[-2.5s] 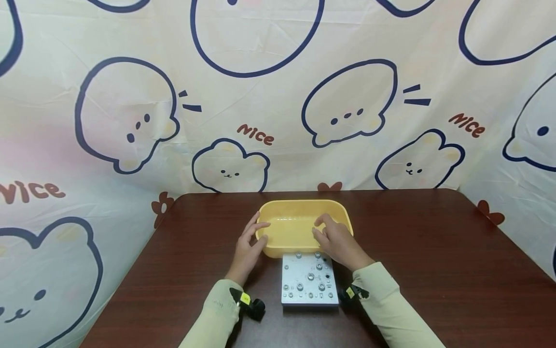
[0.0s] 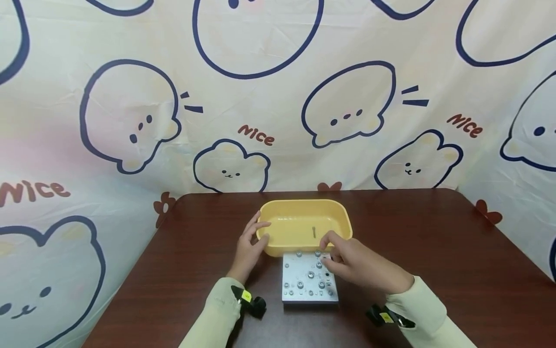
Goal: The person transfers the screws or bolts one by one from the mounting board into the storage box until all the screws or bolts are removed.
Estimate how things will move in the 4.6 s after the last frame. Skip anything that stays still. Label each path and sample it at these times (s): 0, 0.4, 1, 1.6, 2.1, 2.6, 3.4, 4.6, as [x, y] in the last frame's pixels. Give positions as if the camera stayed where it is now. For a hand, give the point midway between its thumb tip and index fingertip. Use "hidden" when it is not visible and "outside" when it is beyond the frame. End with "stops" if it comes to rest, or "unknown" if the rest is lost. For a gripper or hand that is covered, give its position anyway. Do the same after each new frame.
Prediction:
right hand: [317, 257] [323, 270] [325, 280] [327, 288] [324, 295] stops

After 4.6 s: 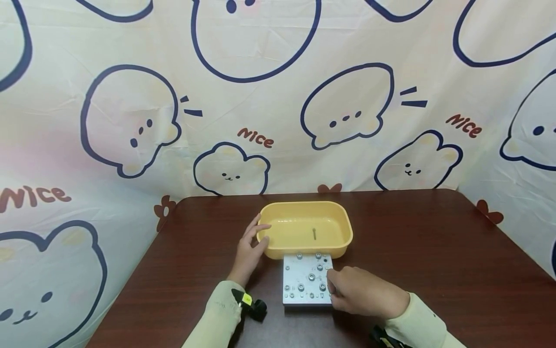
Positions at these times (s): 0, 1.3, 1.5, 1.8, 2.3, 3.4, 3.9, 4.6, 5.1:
small silver bolt: [331, 292] [330, 290] [330, 289] [330, 285] [330, 282] [325, 271] [325, 259] [322, 248] [321, 238]
right hand: [326, 295] [325, 292] [325, 290] [324, 288] [325, 282] [322, 270] [322, 254] [320, 243] [319, 233]

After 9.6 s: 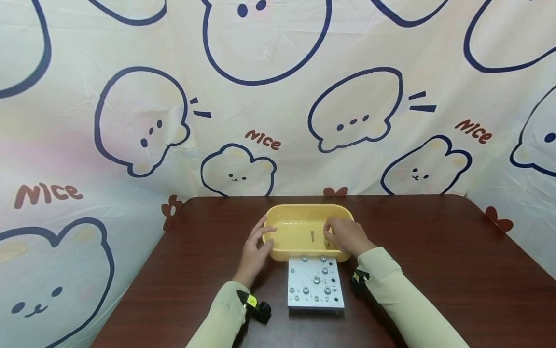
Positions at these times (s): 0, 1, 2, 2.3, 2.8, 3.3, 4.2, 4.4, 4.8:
right hand: [320, 235] [320, 230] [320, 224] [319, 225] [318, 242] [314, 262] [311, 278] stops

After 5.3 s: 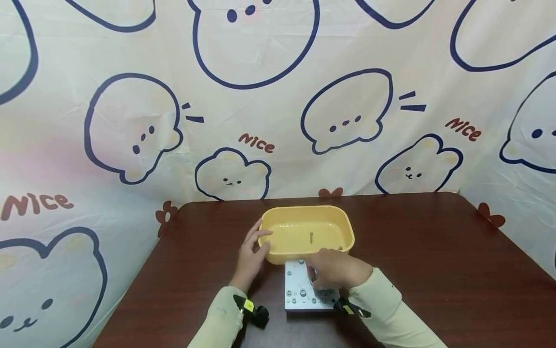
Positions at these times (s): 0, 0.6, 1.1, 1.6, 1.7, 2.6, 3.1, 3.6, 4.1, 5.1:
large silver bolt: [313, 281] [313, 282] [313, 282] [313, 282] [313, 281] [313, 280] [313, 279] [312, 278] [311, 276] [308, 268]
right hand: [308, 282] [305, 282] [305, 284] [306, 283] [305, 283] [309, 280] [310, 279] [308, 276] [305, 274] [303, 265]

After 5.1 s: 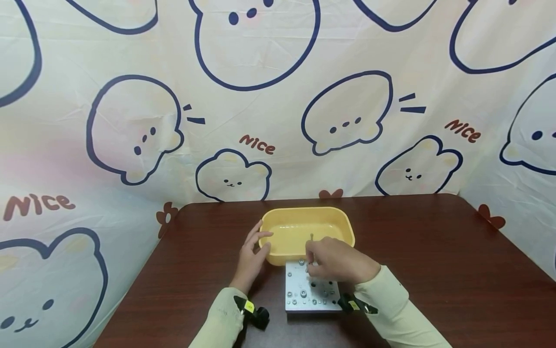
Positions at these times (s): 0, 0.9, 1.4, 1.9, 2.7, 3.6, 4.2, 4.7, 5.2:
large silver bolt: [308, 269] [311, 256] [313, 248] [317, 242] [320, 241] [322, 240] [321, 242] stops
right hand: [304, 266] [306, 255] [310, 247] [314, 242] [317, 239] [318, 238] [317, 238] [316, 240] [315, 242]

